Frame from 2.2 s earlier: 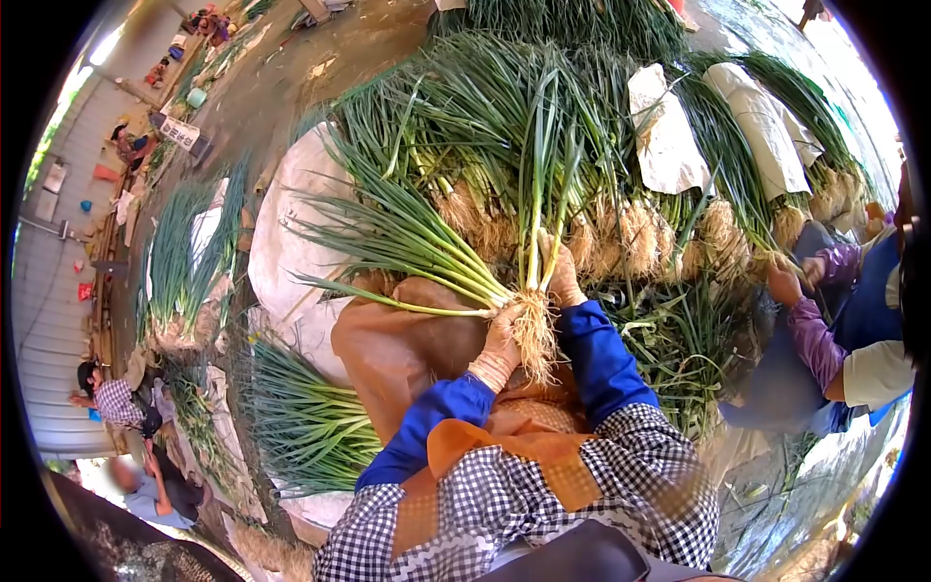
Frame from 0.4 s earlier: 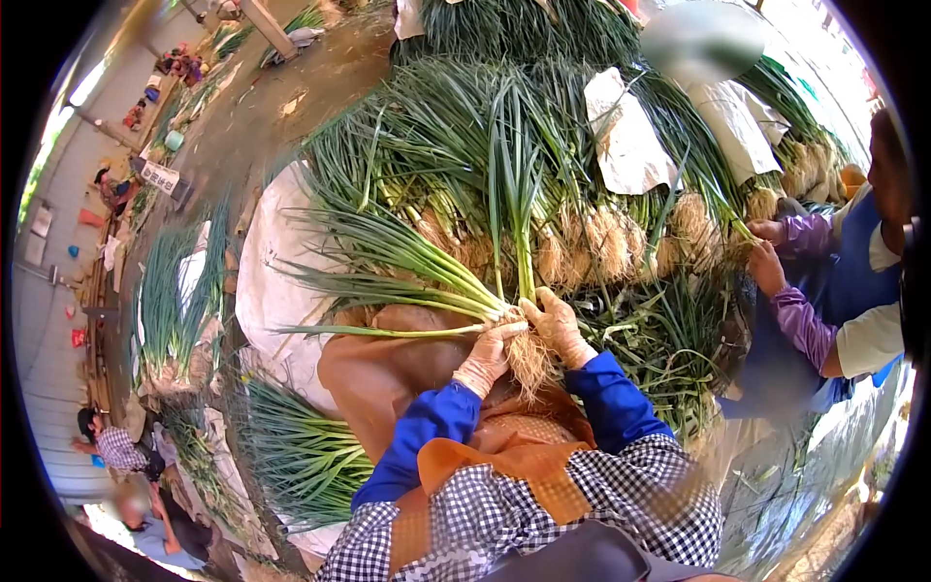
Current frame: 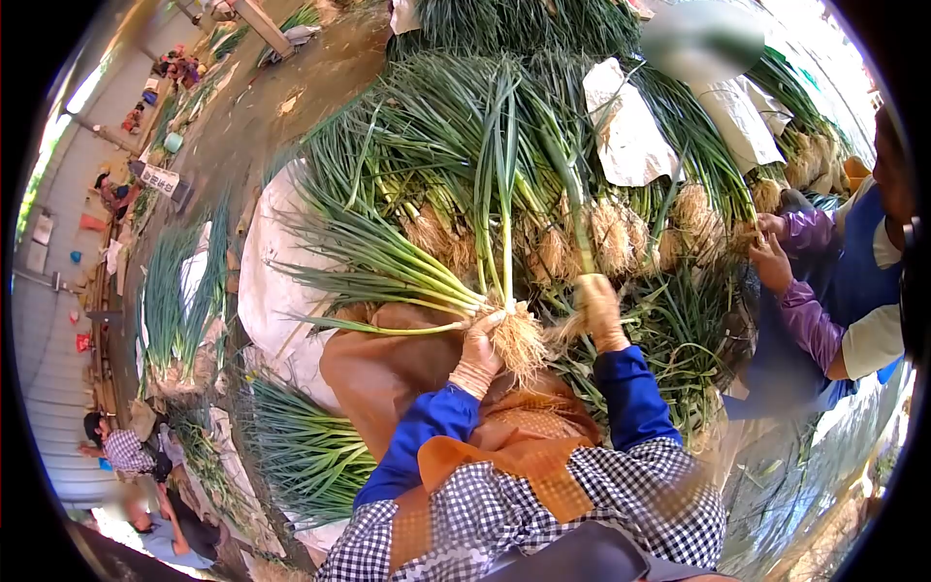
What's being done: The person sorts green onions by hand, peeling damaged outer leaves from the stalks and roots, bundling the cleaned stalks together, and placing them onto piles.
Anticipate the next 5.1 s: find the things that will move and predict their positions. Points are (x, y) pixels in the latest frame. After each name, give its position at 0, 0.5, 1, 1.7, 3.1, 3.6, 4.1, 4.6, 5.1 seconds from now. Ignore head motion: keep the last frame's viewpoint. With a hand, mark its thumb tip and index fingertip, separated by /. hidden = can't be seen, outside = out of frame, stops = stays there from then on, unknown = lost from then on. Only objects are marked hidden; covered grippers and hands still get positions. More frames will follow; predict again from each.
large bunch of green onions: (454, 276) (470, 261) (342, 387) (213, 300) (174, 439) (338, 471) (324, 444) hidden hidden
small bunch of green onions: hidden hidden hidden hidden hidden hidden (547, 163) (545, 251) (534, 146)
left hand: (503, 319)/(500, 292) (475, 343)/(487, 331) (271, 479)/(283, 439) (58, 341)/(74, 272) (156, 498)/(147, 491) (391, 495)/(388, 495) (347, 449)/(333, 451) (492, 297)/(494, 278) (510, 309)/(511, 293)
right hand: (584, 279)/(579, 284) (502, 282)/(487, 275) (585, 234)/(588, 215) (284, 318)/(220, 287) (525, 272)/(532, 267) (564, 329)/(579, 326) (577, 198)/(586, 196) (583, 310)/(583, 317) (552, 179)/(564, 173)

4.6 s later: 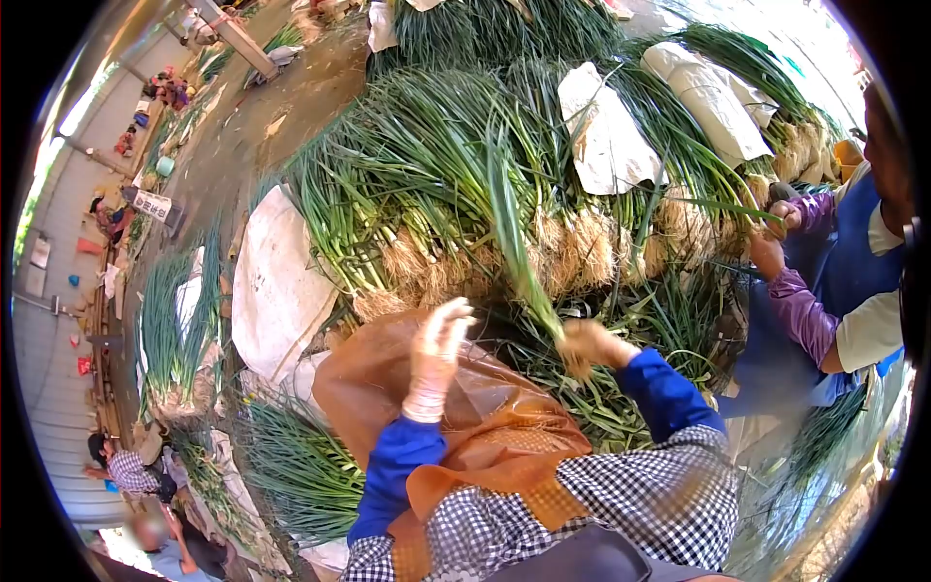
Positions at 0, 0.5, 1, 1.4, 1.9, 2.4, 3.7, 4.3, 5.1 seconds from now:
small bunch of green onions: (521, 269) (507, 162) (533, 257) (534, 251) (507, 241) (518, 254) (538, 249) (527, 254) (485, 260)
left hand: (462, 323)/(464, 303) (483, 332)/(484, 315) (530, 324)/(533, 324) (531, 323)/(536, 323) (493, 311)/(507, 307) (514, 322)/(521, 327) (528, 332)/(524, 326) (514, 323)/(524, 329) (492, 350)/(482, 372)
right hand: (562, 327)/(563, 334) (527, 194)/(539, 187) (550, 322)/(571, 328) (561, 288)/(564, 280) (574, 273)/(566, 280) (531, 326)/(545, 335) (525, 266)/(545, 265) (589, 365)/(590, 351) (559, 209)/(552, 219)

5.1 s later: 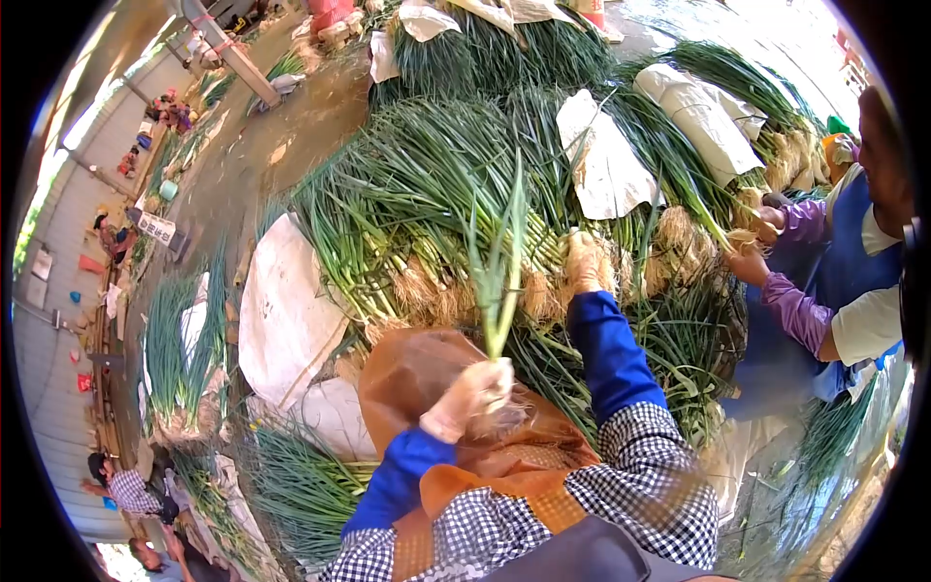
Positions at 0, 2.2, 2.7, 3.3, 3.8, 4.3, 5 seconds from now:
left hand: (508, 368)/(499, 389) (517, 340)/(518, 347) (523, 347)/(516, 346) (529, 340)/(527, 337) (519, 343)/(519, 337) stops
right hand: (563, 235)/(557, 244) (607, 339)/(602, 351) (507, 309)/(517, 310) (516, 278)/(525, 279) (603, 380)/(608, 393) (509, 309)/(526, 313) (514, 313)/(525, 316)

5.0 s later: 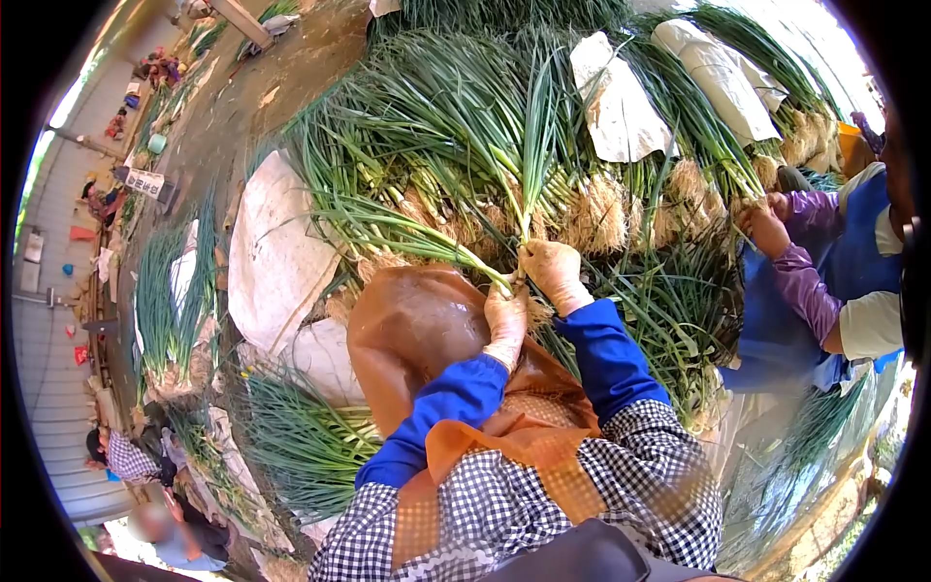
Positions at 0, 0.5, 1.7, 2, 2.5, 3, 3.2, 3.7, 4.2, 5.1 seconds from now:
small bunch of green onions: (515, 218) (516, 222) (484, 238) (485, 237) (488, 233) (423, 207) (422, 213) (459, 232) (466, 245) (460, 241)
left hand: (524, 286)/(517, 274) (528, 279)/(525, 274) (536, 299)/(531, 295) (530, 289)/(526, 287) (519, 292)/(526, 280) (483, 274)/(483, 263) (476, 269)/(474, 268) (525, 302)/(523, 293) (533, 304)/(533, 296) (529, 295)/(523, 285)
right hand: (519, 251)/(530, 256) (584, 308)/(593, 306) (515, 226)/(528, 231) (541, 291)/(547, 300) (520, 279)/(511, 280) (506, 182)/(515, 175) (499, 184)/(508, 179) (529, 277)/(513, 274) (540, 232)/(529, 241) (562, 283)/(550, 301)

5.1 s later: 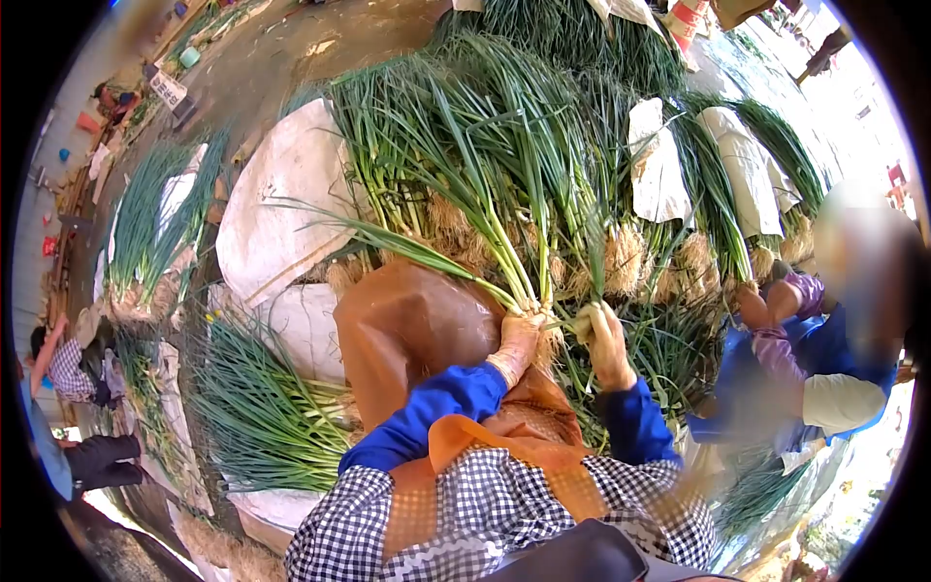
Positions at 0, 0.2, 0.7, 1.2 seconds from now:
right hand: (597, 306)/(582, 320) (617, 330)/(598, 341) (582, 274)/(584, 269) (547, 239)/(552, 253)

